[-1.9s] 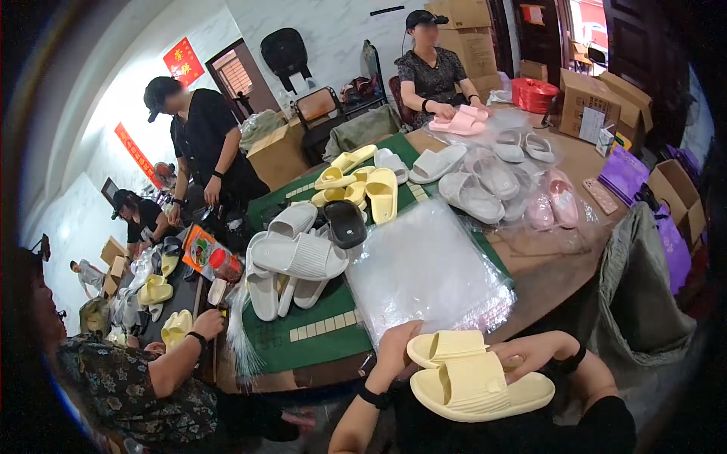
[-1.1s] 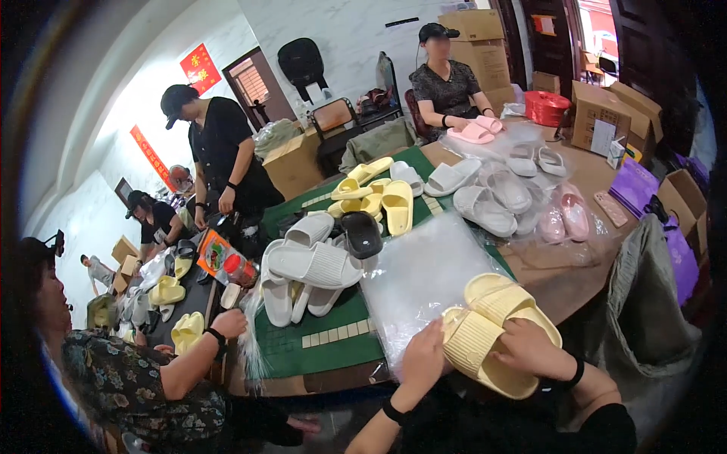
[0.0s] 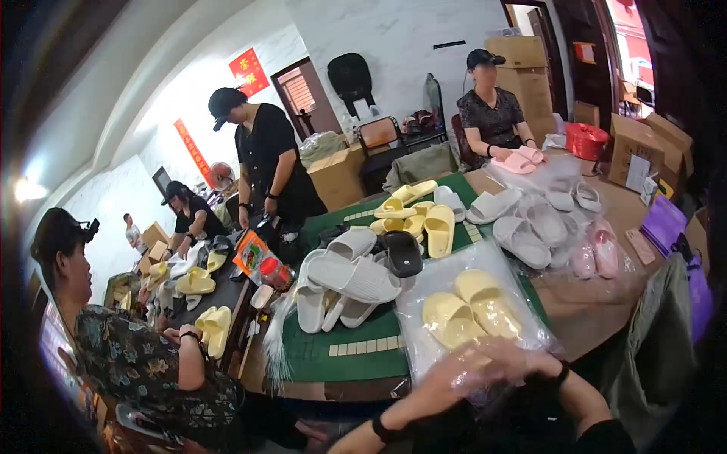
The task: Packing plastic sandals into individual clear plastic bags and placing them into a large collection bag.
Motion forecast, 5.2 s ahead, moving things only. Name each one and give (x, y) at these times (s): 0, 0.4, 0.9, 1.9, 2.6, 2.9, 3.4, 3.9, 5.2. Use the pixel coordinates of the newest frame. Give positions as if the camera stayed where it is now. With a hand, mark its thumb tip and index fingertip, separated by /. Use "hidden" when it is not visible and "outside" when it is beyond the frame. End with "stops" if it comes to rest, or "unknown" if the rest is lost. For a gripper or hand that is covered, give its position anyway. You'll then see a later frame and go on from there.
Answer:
pair of yellow sandals: (470, 311) (470, 317) (469, 317) (583, 315) (549, 298) (477, 309) (464, 319) (467, 316) (666, 358)
clear plastic bag: (474, 316) (472, 319) (471, 320) (593, 321) (553, 311) (483, 316) (468, 323) (472, 321) (666, 361)
pair of light gray sandals: (353, 267) (350, 268) (356, 278) (445, 272) (486, 282) stops
bagged pair of gray sandals: (530, 235) (530, 235) (530, 235) (530, 235) (530, 235) (530, 235) (530, 235) (549, 237) hidden
left hand: (474, 373)/(480, 346) (375, 286)/(356, 276) (362, 295)/(344, 289) (419, 264)/(436, 257) (500, 348)/(534, 344) (451, 341)/(477, 337) (459, 364)/(469, 360) (468, 362)/(473, 355) (607, 391)/(608, 391)
right hand: (487, 381)/(473, 345) (483, 371)/(480, 344) (497, 350)/(484, 348) (648, 337)/(630, 327) (538, 375)/(532, 346) (499, 366)/(485, 365) (538, 309)/(541, 306) (518, 246)/(517, 246) (677, 375)/(685, 357)

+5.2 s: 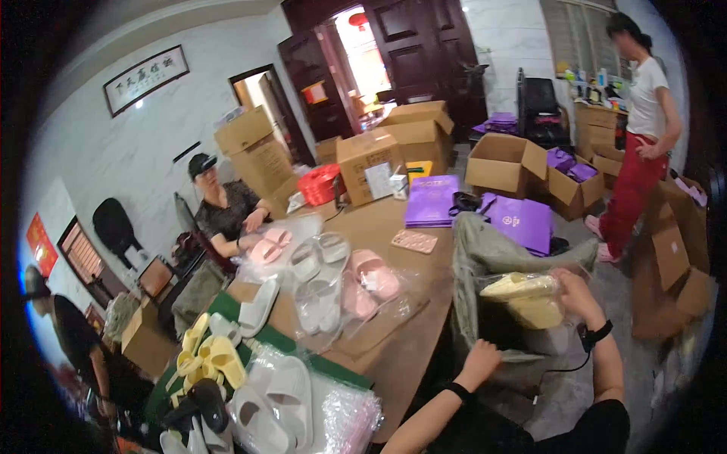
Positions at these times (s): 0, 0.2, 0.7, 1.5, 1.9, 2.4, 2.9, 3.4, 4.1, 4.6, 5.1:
bunch of bagged gray and pink sandals: (341, 284) (341, 284) (341, 284) (327, 282) (331, 264) (509, 262) (490, 312) hidden hidden hidden hidden
left hand: (494, 358)/(496, 357) (507, 350)/(513, 345) (483, 356)/(484, 357) (487, 355)/(493, 343) (481, 358)/(482, 359) (477, 356)/(478, 353) (476, 354)/(479, 352) (475, 361)/(481, 345) outside/(343, 442) outside/(342, 449) outside
right hand: (557, 291)/(551, 275) (533, 293)/(524, 279) (359, 327)/(335, 304) (336, 295)/(332, 288) (352, 226)/(350, 223) (559, 214)/(560, 214) (508, 295)/(509, 286) (496, 353)/(503, 345) (291, 422)/(283, 403) (274, 407)/(284, 398) (278, 409)/(277, 399)

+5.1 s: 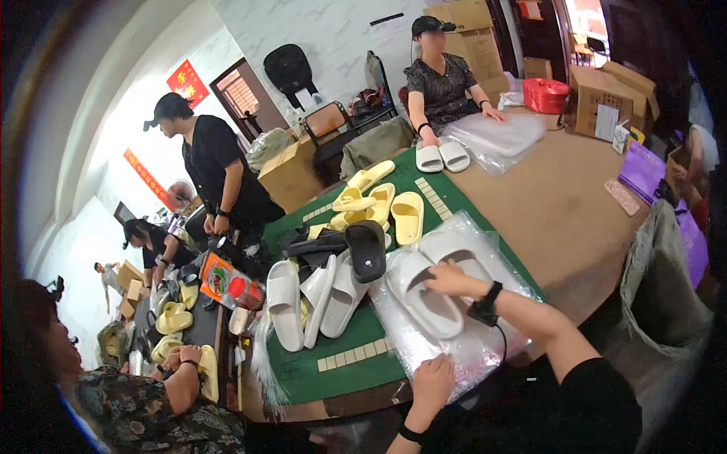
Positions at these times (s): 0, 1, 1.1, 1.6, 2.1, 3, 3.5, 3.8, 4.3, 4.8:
pair of light gray sandals: (441, 281) (508, 366) (513, 359) (488, 315) (468, 292) (551, 228) stops
clear plastic bag: (452, 306) (452, 302) (452, 302) (459, 301) (458, 300) (555, 239) stops
pair of light gray sandals: (300, 303) (300, 303) (300, 303) (300, 303) (300, 303) (331, 278) (429, 300) (429, 301) (428, 298) (456, 287)
left hand: (452, 368)/(450, 357) (445, 338)/(445, 327) (448, 340)/(447, 327) (485, 348)/(489, 332) (487, 379)/(491, 354) (342, 308)/(331, 303) (495, 349)/(484, 326) (478, 363)/(463, 345) (471, 368)/(456, 346) (466, 366)/(462, 352)
right hand: (430, 287)/(432, 277) (524, 363)/(523, 360) (523, 358)/(525, 353) (492, 332)/(496, 318) (464, 307)/(471, 295) (551, 293)/(552, 286) (467, 292)/(485, 250) (475, 295)/(488, 260) (417, 325)/(420, 299) (436, 291)/(447, 276)

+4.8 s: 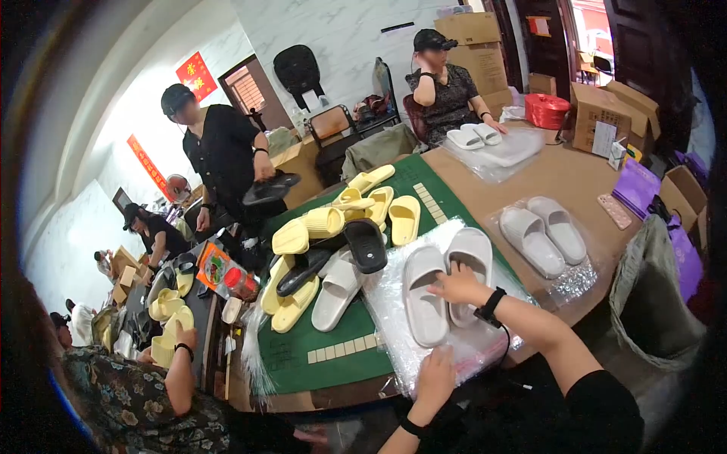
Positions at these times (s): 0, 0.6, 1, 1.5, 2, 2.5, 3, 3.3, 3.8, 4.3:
pair of light gray sandals: (448, 286) (467, 296) (489, 361) (514, 365) (509, 327) (476, 309) (461, 300) (448, 301) (451, 298) (444, 297)
left hand: (453, 364)/(450, 350) (455, 365)/(450, 347) (435, 356)/(443, 351) (442, 332)/(443, 326) (467, 343)/(473, 330) (468, 352)/(472, 333) (459, 364)/(445, 342) (477, 378)/(471, 361) (458, 354)/(458, 333) (463, 362)/(467, 334)
right hand: (429, 289)/(440, 276) (447, 305)/(456, 292) (513, 360)/(479, 350) (545, 381)/(520, 369) (497, 342)/(504, 335) (468, 324)/(477, 316) (455, 303)/(464, 296) (443, 299)/(444, 286) (474, 365)/(449, 320) (491, 296)/(479, 280)

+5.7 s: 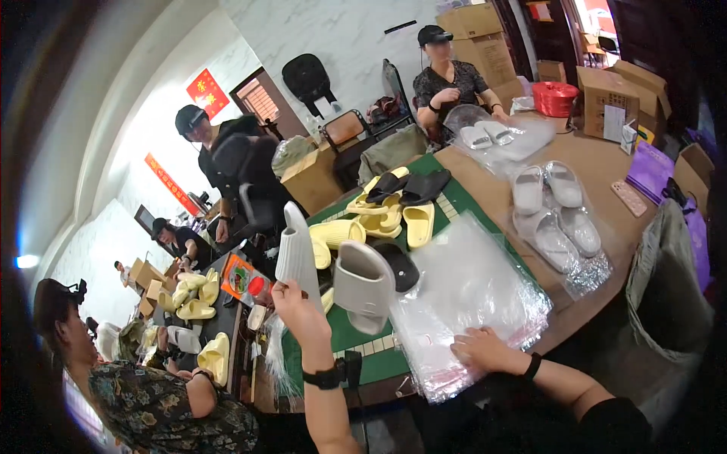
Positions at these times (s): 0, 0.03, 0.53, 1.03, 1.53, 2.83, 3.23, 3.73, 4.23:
pair of light gray sandals: (332, 272) (338, 272) (454, 298) (463, 309) (467, 309) (460, 311) (463, 312) (461, 313) (465, 299)
black sandal: (399, 267) (399, 267) (399, 267) (399, 267) (399, 267) (391, 271) (380, 273) (338, 328) (340, 325)
left hand: (295, 280)/(296, 277) (294, 280)/(295, 277) (429, 277)/(425, 269) (470, 357)/(455, 334) (482, 366)/(478, 346) (409, 284)/(395, 270) (372, 289)/(372, 282) (323, 346)/(325, 340) (438, 345)/(432, 338)
right hand: (465, 360)/(456, 345) (464, 361)/(455, 345) (465, 364)/(457, 350) (500, 349)/(496, 331) (513, 361)/(506, 366) (462, 339)/(455, 311) (462, 340)/(456, 313) (460, 339)/(453, 312) (459, 305)/(463, 292)

